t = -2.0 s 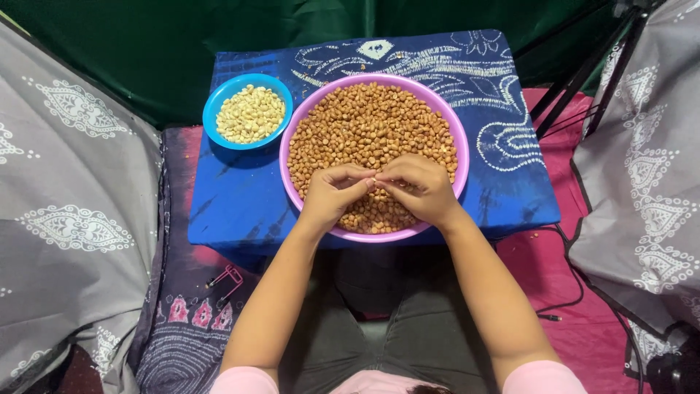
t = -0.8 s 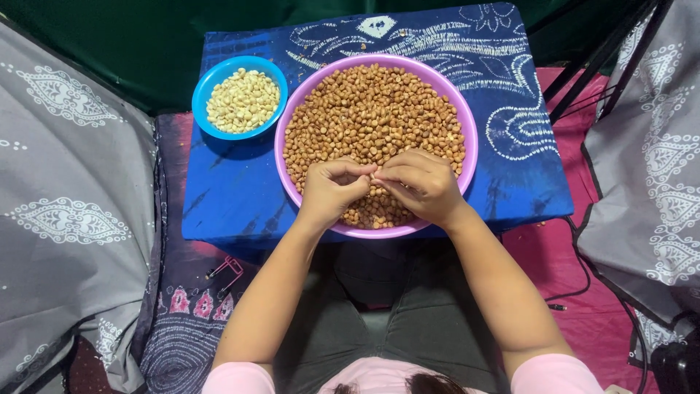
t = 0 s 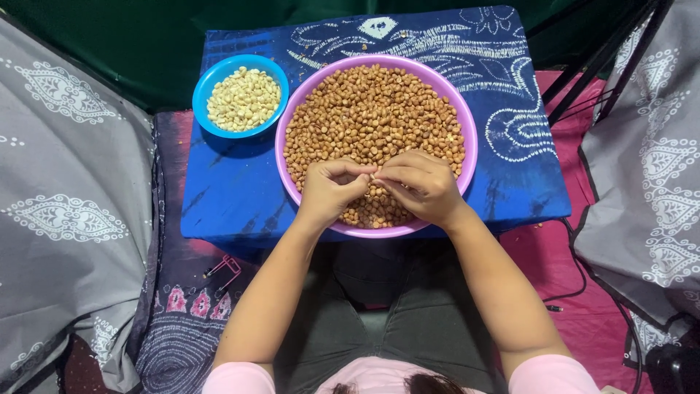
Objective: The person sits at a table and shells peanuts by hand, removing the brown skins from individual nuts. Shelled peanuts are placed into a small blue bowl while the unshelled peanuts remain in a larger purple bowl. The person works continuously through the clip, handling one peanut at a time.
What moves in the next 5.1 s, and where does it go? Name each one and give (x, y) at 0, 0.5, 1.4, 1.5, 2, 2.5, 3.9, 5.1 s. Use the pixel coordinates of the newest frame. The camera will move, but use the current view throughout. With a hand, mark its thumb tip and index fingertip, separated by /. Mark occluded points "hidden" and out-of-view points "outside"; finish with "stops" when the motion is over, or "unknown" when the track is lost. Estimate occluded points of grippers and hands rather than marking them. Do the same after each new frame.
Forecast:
right hand: (381, 174)/(379, 178) (381, 174)/(379, 177) (391, 172)/(387, 178) (396, 169)/(392, 179) (380, 174)/(379, 169) (382, 168)/(378, 165) (384, 172)/(380, 169) (384, 176)/(380, 174)

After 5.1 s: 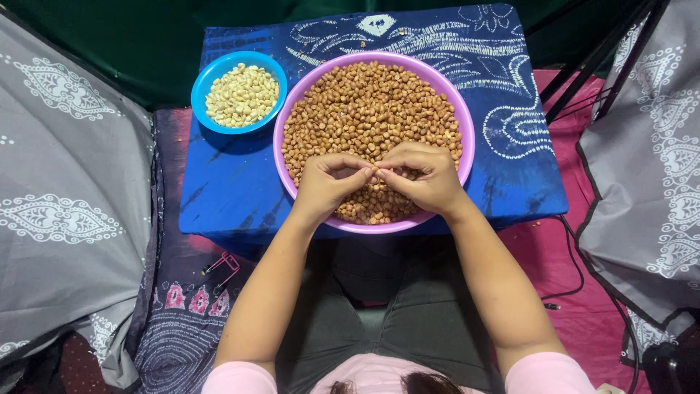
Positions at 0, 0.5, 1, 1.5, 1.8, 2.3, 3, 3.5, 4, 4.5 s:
left hand: (370, 175)/(371, 167) (371, 177)/(370, 166) (370, 176)/(369, 169) (372, 171)/(376, 161) (372, 171)/(376, 164) (369, 171)/(373, 168) (371, 173)/(370, 161) (368, 176)/(370, 165) (370, 174)/(371, 163) (372, 175)/(372, 152)
right hand: (382, 170)/(378, 168) (381, 170)/(379, 167) (379, 171)/(380, 169) (382, 167)/(380, 168) (379, 170)/(387, 169) (373, 172)/(403, 182) (379, 169)/(379, 163) stops

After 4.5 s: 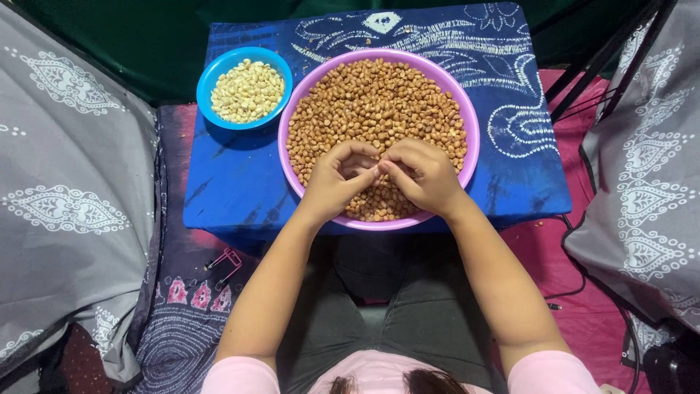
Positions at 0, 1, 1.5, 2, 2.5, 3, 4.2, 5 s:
right hand: (385, 160)/(382, 164) (382, 161)/(383, 154) (381, 161)/(381, 167) (388, 155)/(390, 167) (383, 163)/(380, 159) (381, 165)/(379, 163) (381, 169)/(380, 164) (381, 173)/(404, 175)

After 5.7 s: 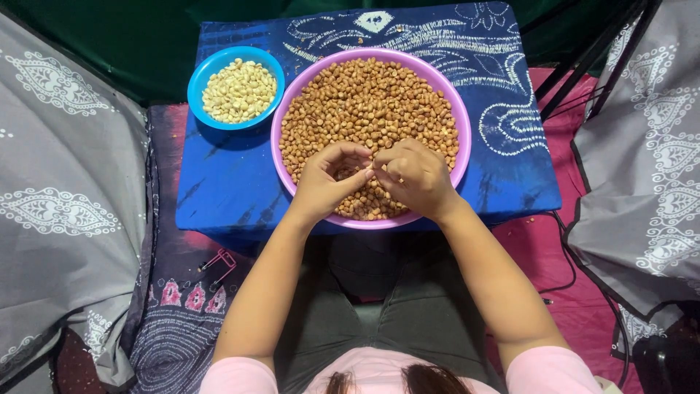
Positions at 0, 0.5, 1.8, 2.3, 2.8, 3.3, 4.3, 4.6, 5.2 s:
right hand: (370, 162)/(397, 179) (372, 160)/(397, 178) (380, 159)/(376, 159) stops

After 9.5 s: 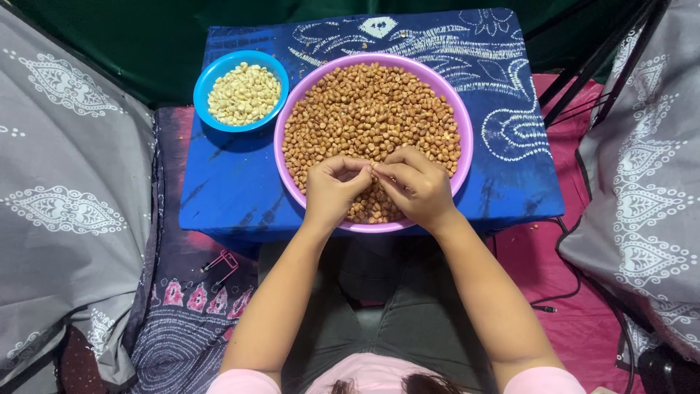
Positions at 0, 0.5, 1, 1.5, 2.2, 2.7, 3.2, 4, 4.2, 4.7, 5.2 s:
peanut: (372, 165) (369, 168) (377, 166) (381, 167) (376, 170) (382, 169) (381, 169) (383, 171) (384, 172) (386, 172) (381, 168)
left hand: (373, 171)/(369, 165) (367, 174)/(366, 166) (370, 173)/(372, 164) (373, 173)/(374, 163) (371, 177)/(372, 167) (377, 172)/(377, 154) (373, 172)/(377, 165) (378, 175)/(382, 170) (379, 175)/(383, 171) (384, 182)/(383, 176) (378, 175)/(377, 159)
right hand: (379, 168)/(378, 170) (378, 172)/(376, 175) (383, 169)/(382, 164) (387, 171)/(385, 168) (383, 174)/(383, 174) (390, 171)/(387, 170) (386, 174)/(394, 168) (387, 169)/(388, 170) (387, 173)/(389, 174) (388, 175)/(397, 181) (398, 166)/(397, 167)

